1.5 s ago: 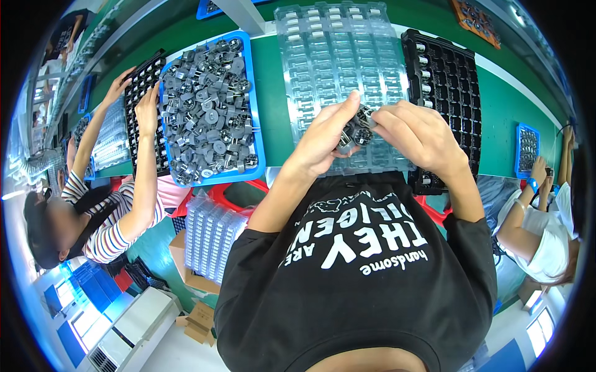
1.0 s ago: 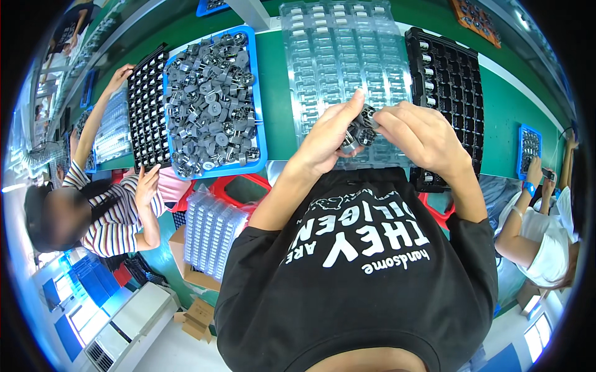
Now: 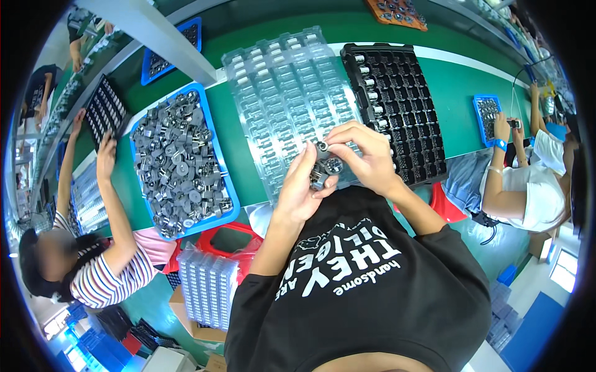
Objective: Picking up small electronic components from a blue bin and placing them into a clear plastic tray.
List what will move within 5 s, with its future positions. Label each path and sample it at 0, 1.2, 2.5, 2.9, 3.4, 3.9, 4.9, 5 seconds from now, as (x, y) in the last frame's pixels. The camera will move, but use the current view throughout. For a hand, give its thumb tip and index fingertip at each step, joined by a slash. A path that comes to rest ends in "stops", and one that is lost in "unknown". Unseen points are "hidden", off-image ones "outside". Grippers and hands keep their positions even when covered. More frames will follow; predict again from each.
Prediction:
gray round plastic cap with metal prongs: (322, 147) (376, 56) hidden hidden hidden hidden hidden hidden
gray round plastic cap with metal prongs: (333, 166) (300, 163) stops
gray round plastic cap with metal prongs: (317, 179) (259, 182) stops
left hand: (304, 142)/(329, 151) (250, 161)/(257, 162) (259, 163)/(259, 150) (253, 159)/(251, 149) (256, 162)/(255, 152) stops
right hand: (336, 147)/(334, 141) (379, 60)/(379, 56) (266, 77)/(260, 74) (268, 79)/(258, 77) (259, 90)/(249, 88) (260, 90)/(253, 87) (267, 84)/(253, 86) (268, 87)/(252, 88)

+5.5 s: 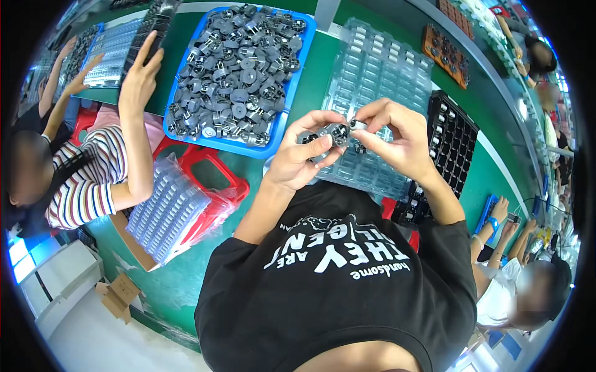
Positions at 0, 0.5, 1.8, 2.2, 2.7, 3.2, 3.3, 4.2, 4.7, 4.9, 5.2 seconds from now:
gray round plastic cap with metal prongs: (340, 133) (347, 140) (459, 128) (450, 123) hidden hidden hidden hidden hidden hidden hidden
gray round plastic cap with metal prongs: (312, 141) (313, 146) (346, 166) (328, 156) (325, 141) (363, 112) (362, 110) (348, 116) (362, 109) (365, 107) (366, 116)
small silver motor: (358, 126) (369, 143) hidden hidden hidden hidden hidden hidden hidden hidden hidden
small silver motor: hidden hidden hidden hidden hidden hidden hidden (367, 114) (377, 111) (381, 121) (378, 122)
left hand: (325, 136)/(336, 118) (334, 145)/(342, 127) (360, 151)/(374, 149) (333, 137)/(339, 133) (337, 150)/(346, 134) (352, 117)/(368, 102) (352, 114)/(365, 100) (359, 84)/(349, 95) (352, 101)/(354, 102) (354, 109)/(362, 95) (359, 114)/(363, 99)
right hand: (359, 136)/(367, 127) (369, 150)/(371, 131) (462, 131)/(463, 128) (451, 128)/(452, 126) (398, 64)/(395, 59) (390, 64)/(391, 58) (390, 64)/(392, 57) (370, 123)/(368, 105) (376, 123)/(377, 101) (377, 134)/(385, 112) (373, 135)/(381, 114)

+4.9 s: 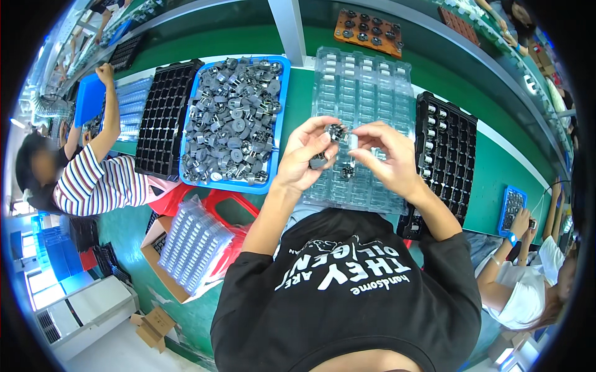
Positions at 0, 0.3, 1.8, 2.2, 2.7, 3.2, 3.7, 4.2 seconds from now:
gray round plastic cap with metal prongs: (336, 132) (338, 140) (346, 150) stops
small silver motor: (353, 141) (350, 143) (354, 146) (359, 146) (361, 147) (356, 156) hidden hidden
left hand: (325, 136)/(332, 121) (329, 140)/(333, 125) (350, 156)/(354, 143) (353, 159)/(353, 145) (357, 165)/(353, 146) (352, 166)/(347, 143) stops
right hand: (353, 154)/(354, 132) (349, 156)/(351, 135) (358, 155)/(352, 139) (362, 154)/(356, 140) (364, 153)/(359, 139) (356, 165)/(354, 148) stops

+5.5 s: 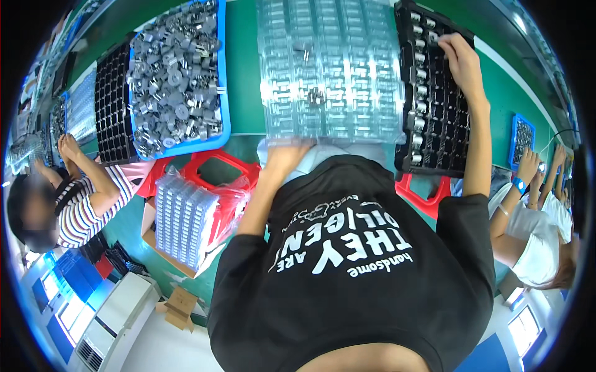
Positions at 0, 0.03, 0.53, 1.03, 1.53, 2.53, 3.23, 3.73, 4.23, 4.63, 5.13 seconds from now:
gray round plastic cap with metal prongs: hidden hidden hidden hidden hidden (285, 101) (273, 93) (279, 96) (276, 102) (283, 106) (290, 100)
left hand: (308, 145)/(303, 137) (306, 139)/(302, 131) (314, 97)/(311, 81) (327, 102)/(324, 85) (276, 181)/(275, 178) (278, 110)/(286, 90) (262, 105)/(269, 79) (268, 111)/(266, 85) (275, 123)/(260, 89) (283, 124)/(268, 92) (286, 119)/(275, 89)
right hand: (443, 42)/(443, 38) (440, 39)/(439, 34) (442, 32)/(441, 30) (441, 34)/(440, 32) (441, 49)/(441, 47) (314, 3)/outside outside outside (301, 113)/(282, 86) (307, 115)/(288, 91) (313, 115)/(293, 88)

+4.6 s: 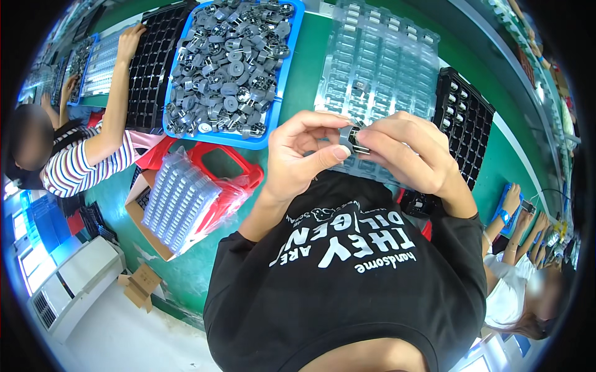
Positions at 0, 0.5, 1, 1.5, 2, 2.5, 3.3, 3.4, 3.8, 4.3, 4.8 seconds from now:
gray round plastic cap with metal prongs: (351, 139) (356, 135) (359, 128) (463, 129) hidden hidden hidden hidden hidden hidden hidden
gray round plastic cap with metal prongs: hidden hidden hidden hidden (316, 122) (329, 115) (315, 105) (317, 106) (328, 106) (346, 135) (356, 134)
small silver motor: hidden hidden hidden hidden hidden hidden hidden (354, 27) (360, 103) hidden hidden
left hand: (344, 153)/(339, 121) (346, 148)/(344, 120) (356, 143)/(345, 116) (334, 116)/(341, 98) (300, 107)/(314, 109) (315, 110)/(318, 107) (304, 113)/(308, 91) (304, 112)/(307, 93) (331, 120)/(321, 92) (347, 155)/(335, 121) (353, 151)/(346, 126)
right hand: (366, 152)/(367, 132) (368, 153)/(369, 129) (370, 142)/(374, 124) (466, 134)/(468, 132) (456, 136)/(458, 135) (375, 45)/(374, 38) (353, 33)/(353, 26) (355, 32)/(356, 26) (364, 111)/(359, 90) (361, 148)/(361, 128) (365, 150)/(370, 129)

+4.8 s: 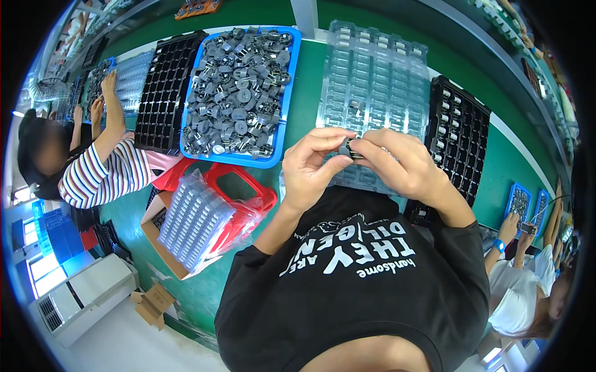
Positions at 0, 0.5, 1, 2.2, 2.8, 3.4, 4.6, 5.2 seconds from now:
gray round plastic cap with metal prongs: hidden hidden hidden hidden hidden hidden (353, 145) (336, 139)
gray round plastic cap with metal prongs: (350, 149) (356, 151) (373, 154) (373, 159) (405, 151) (473, 113) hidden hidden
left hand: (349, 165)/(340, 142) (355, 163)/(346, 147) (368, 163)/(362, 144) (367, 170)/(364, 148) (403, 168)/(396, 152) (360, 152)/(356, 133) (356, 153)/(346, 137) (333, 151)/(334, 130)
right hand: (360, 162)/(360, 143) (365, 164)/(362, 143) (384, 168)/(384, 149) (389, 167)/(388, 153) (418, 153)/(414, 148) (478, 118)/(479, 115) (423, 98)/(424, 93) (373, 41)/(369, 36)

